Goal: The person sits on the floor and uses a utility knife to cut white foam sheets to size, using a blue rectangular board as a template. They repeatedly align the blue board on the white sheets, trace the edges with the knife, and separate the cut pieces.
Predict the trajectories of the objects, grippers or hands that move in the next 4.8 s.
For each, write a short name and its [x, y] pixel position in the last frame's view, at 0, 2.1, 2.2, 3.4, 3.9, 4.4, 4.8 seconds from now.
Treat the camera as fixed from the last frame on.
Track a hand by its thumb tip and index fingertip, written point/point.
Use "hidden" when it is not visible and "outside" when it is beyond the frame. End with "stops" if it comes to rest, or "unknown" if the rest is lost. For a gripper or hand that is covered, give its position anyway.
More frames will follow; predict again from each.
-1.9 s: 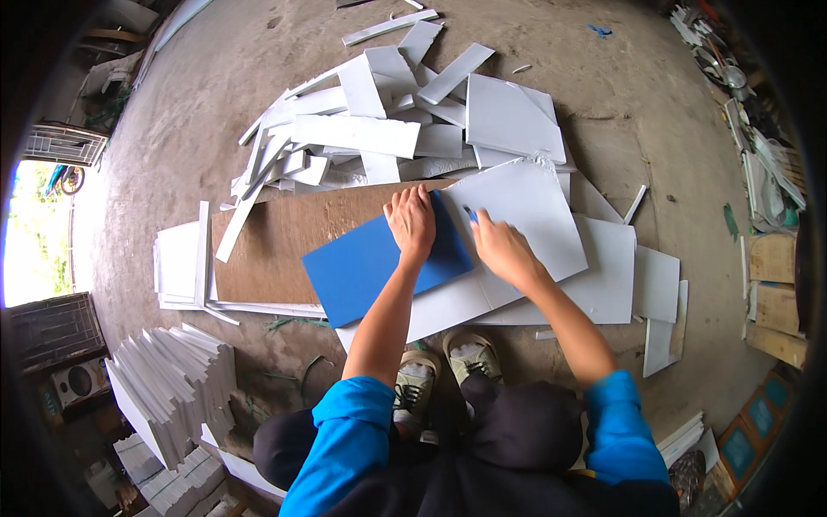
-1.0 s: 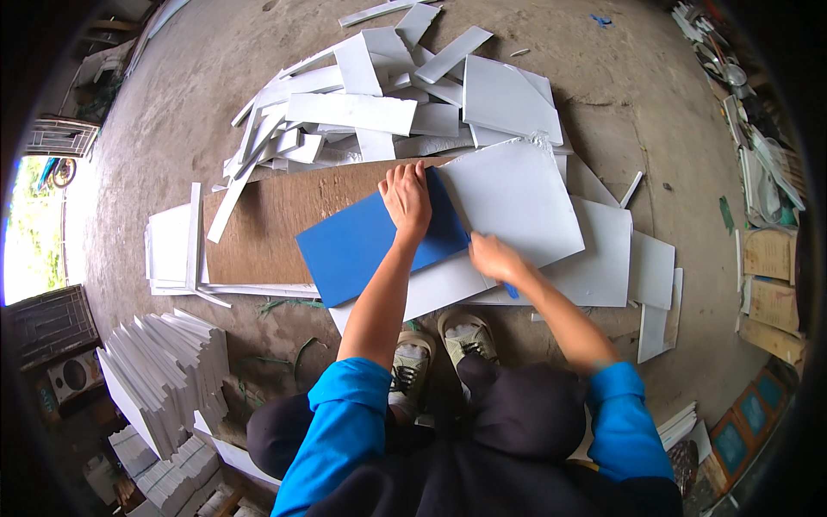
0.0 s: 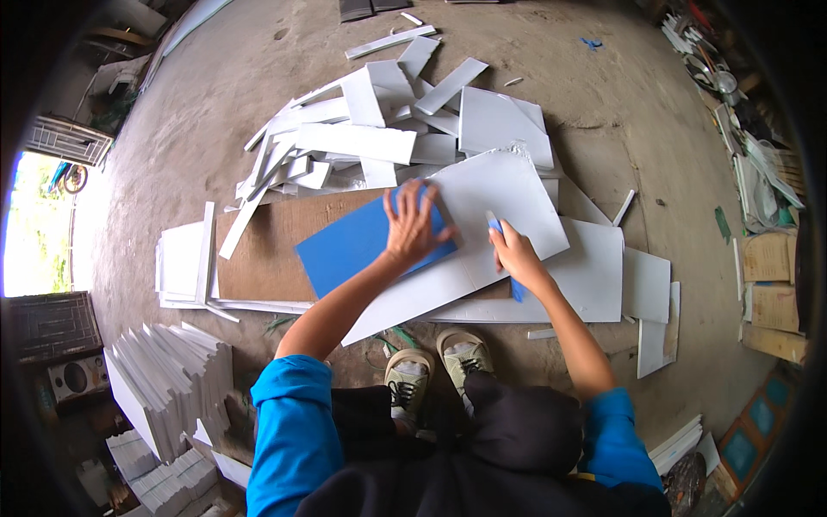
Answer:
blue rectangular template board: [368, 240] [278, 263] stops
blue utility knife: [500, 239] [518, 203] [517, 199] [516, 225] [502, 241] [498, 243] [496, 255]
white foam sheet: [459, 242] [435, 223] [433, 221] [376, 242] [380, 239] [380, 247] [372, 253]
white foam offcut panel: hidden hidden hidden [514, 163] [517, 173] [520, 183] [523, 189]
left hand: [455, 230]/[436, 190] [440, 190]/[433, 166] [440, 191]/[434, 167] [449, 212]/[451, 195] [450, 210]/[448, 193] [456, 224]/[455, 206] [453, 227]/[452, 210]
right hand: [490, 233]/[494, 241] [516, 234]/[523, 199] [516, 227]/[521, 194] [519, 255]/[528, 235] [510, 271]/[522, 261] [502, 270]/[517, 267] [502, 278]/[514, 278]

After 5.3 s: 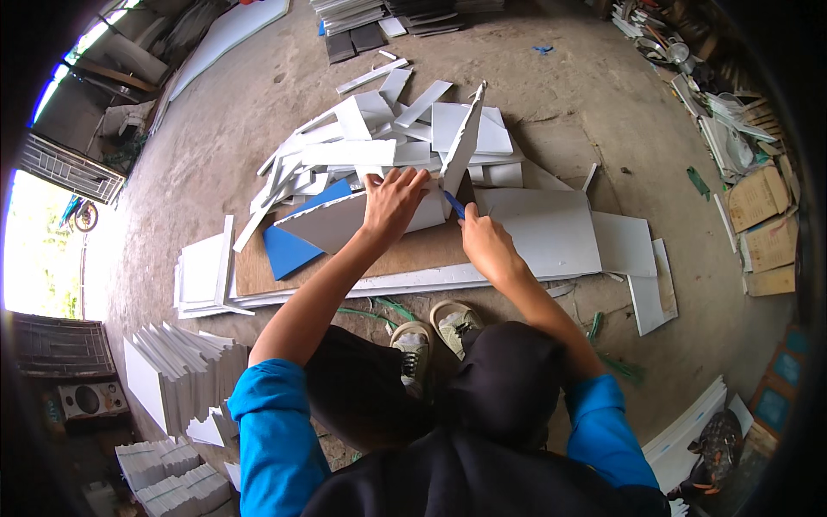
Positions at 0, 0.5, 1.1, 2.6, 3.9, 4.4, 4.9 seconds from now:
blue rectangular template board: [295, 246] [295, 246] [295, 246] [295, 246] [311, 233] [275, 197] [394, 217]
blue utility knife: [455, 204] [450, 202] [458, 231] [508, 82] [489, 191] [513, 183] [519, 209]
white foam sheet: [364, 216] [364, 217] [357, 224] [407, 136] [400, 227] stops
white foam offcut panel: [463, 142] [462, 142] [465, 149] [549, 153] stops
left hand: [425, 194]/[424, 179] [443, 184]/[431, 172] [445, 186]/[434, 174] [326, 121]/[304, 110] [306, 256]/[272, 272] [231, 220]/[228, 230] [334, 240]/[332, 235]
right hand: [467, 223]/[473, 220] [459, 217]/[466, 217] [465, 239]/[472, 239] [494, 112]/[513, 101] [474, 213]/[486, 205] [491, 201]/[495, 197] [507, 211]/[518, 195]

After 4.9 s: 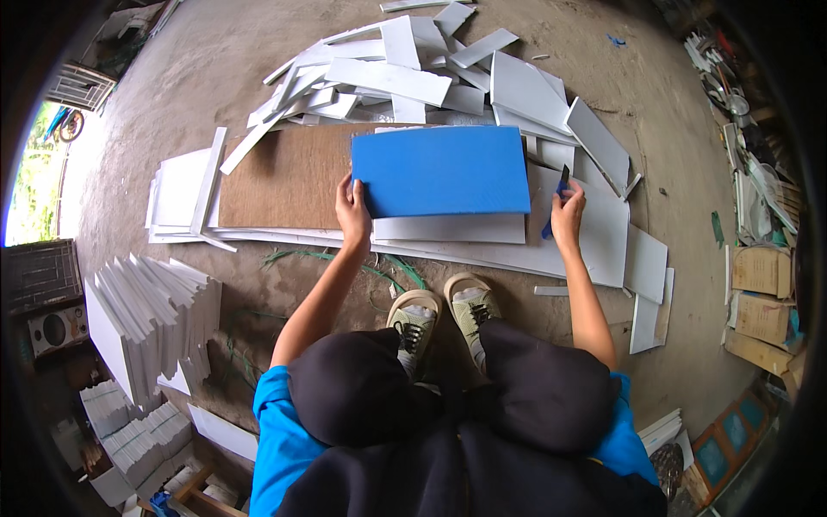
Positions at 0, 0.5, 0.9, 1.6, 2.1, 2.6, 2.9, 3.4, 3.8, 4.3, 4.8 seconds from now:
blue rectangular template board: [439, 171] [450, 190] [452, 199] [449, 200] [448, 203] [451, 183] [453, 189] [461, 123] [431, 28] [418, 177] [416, 175]
white foam sheet: [450, 226] [450, 226] [450, 226] [449, 147] [445, 147] [452, 147] [453, 156] [467, 34] outside [483, 167] [473, 156]
left hand: [354, 179]/[350, 171] [378, 207]/[371, 189] [379, 213]/[374, 193] [379, 213]/[371, 194] [389, 202]/[370, 190] [375, 185]/[357, 159] [383, 191]/[363, 165] [342, 109]/[316, 79] [390, 69]/[334, 49] [391, 165]/[377, 144] [397, 185]/[368, 163]
right hand: [553, 196]/[569, 184] [526, 202]/[539, 179] [529, 216]/[542, 191] [526, 215]/[538, 193] [526, 196]/[533, 186] [519, 182]/[541, 161] [518, 190]/[542, 169] [571, 123]/[578, 102] [565, 114]/[573, 94] [520, 203]/[539, 187] [462, 186]/[477, 157]

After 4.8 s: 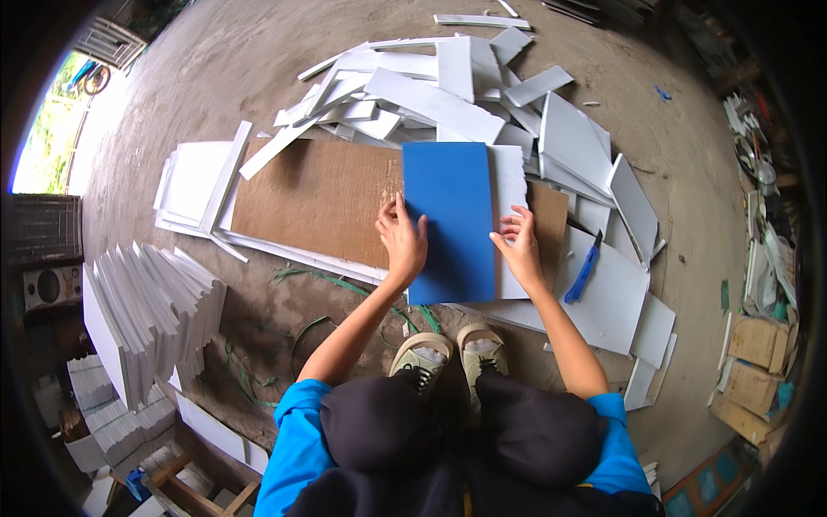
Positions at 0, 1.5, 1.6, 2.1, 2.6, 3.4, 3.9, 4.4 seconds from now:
left hand: [424, 221]/[397, 193] [427, 267]/[401, 222] [429, 304]/[402, 245] [421, 309]/[409, 260] [416, 309]/[409, 261] [435, 188]/[404, 158] [460, 168]/[444, 140] [466, 310]/[482, 253]

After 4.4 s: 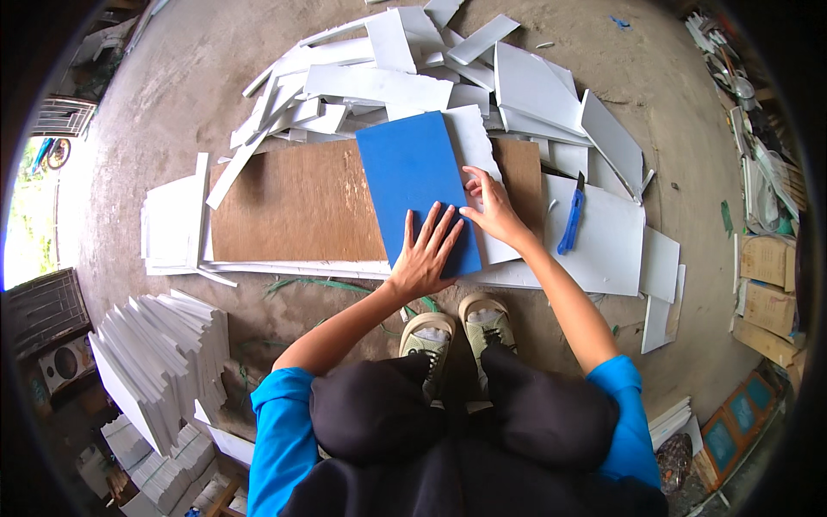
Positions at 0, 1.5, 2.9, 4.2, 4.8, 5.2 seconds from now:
blue rectangular template board: [416, 194] [422, 204] [427, 215] stops
blue utility knife: [571, 217] [518, 188] [490, 236] [455, 159] [452, 131] [439, 128]
white foam sheet: [478, 168] [483, 186] [484, 182] [484, 187] [495, 206] [493, 208]
left hand: [459, 282]/[462, 221] [435, 135]/[414, 115] [434, 142]/[417, 122] stops
right hand: [465, 211]/[469, 169] [520, 176]/[513, 204] [491, 244]/[500, 247] [461, 172]/[465, 174] [460, 147]/[468, 147] [441, 135]/[451, 136]

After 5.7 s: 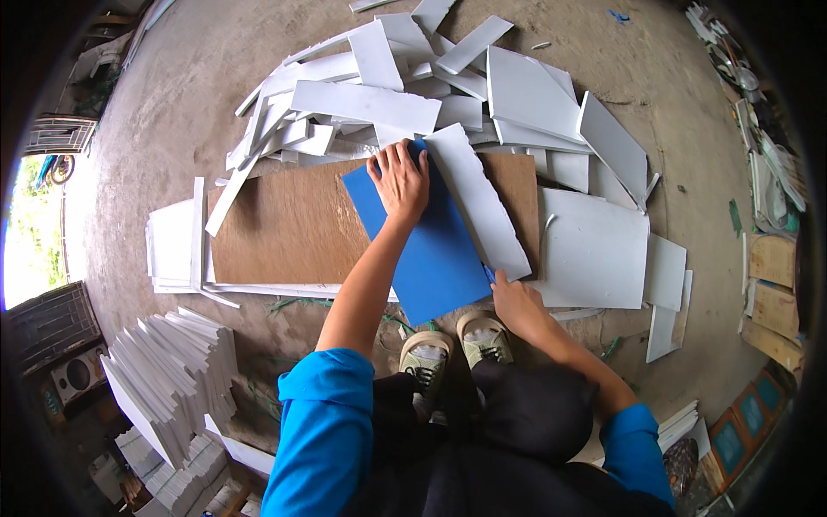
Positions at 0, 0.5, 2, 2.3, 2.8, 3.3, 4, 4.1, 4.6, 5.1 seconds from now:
blue rectangular template board: [419, 235] [420, 234] [423, 233] [422, 234] [419, 235] [415, 232] [402, 200] stops
blue utility knife: [490, 274] [436, 146] [444, 143] [423, 142] [478, 239] [476, 242] [467, 210] [468, 212] [489, 256] [488, 193]
white foam sheet: [478, 203] [488, 227] [491, 220] [491, 225] [473, 192] [477, 194] [466, 168] [464, 164] [467, 171] [456, 160]
left hand: [423, 154]/[405, 142] [425, 155]/[405, 143] [418, 149]/[403, 144] [417, 149]/[398, 147] [419, 148]/[399, 148] [427, 174]/[415, 157] unknown
right hand: [494, 285]/[503, 281] [444, 159]/[453, 155] [452, 157]/[463, 158] [427, 149]/[440, 151] [484, 244]/[488, 243] [487, 257]/[487, 252] [473, 222]/[475, 219] [476, 228]/[480, 224] [494, 269]/[501, 264] [489, 210]/[497, 206]

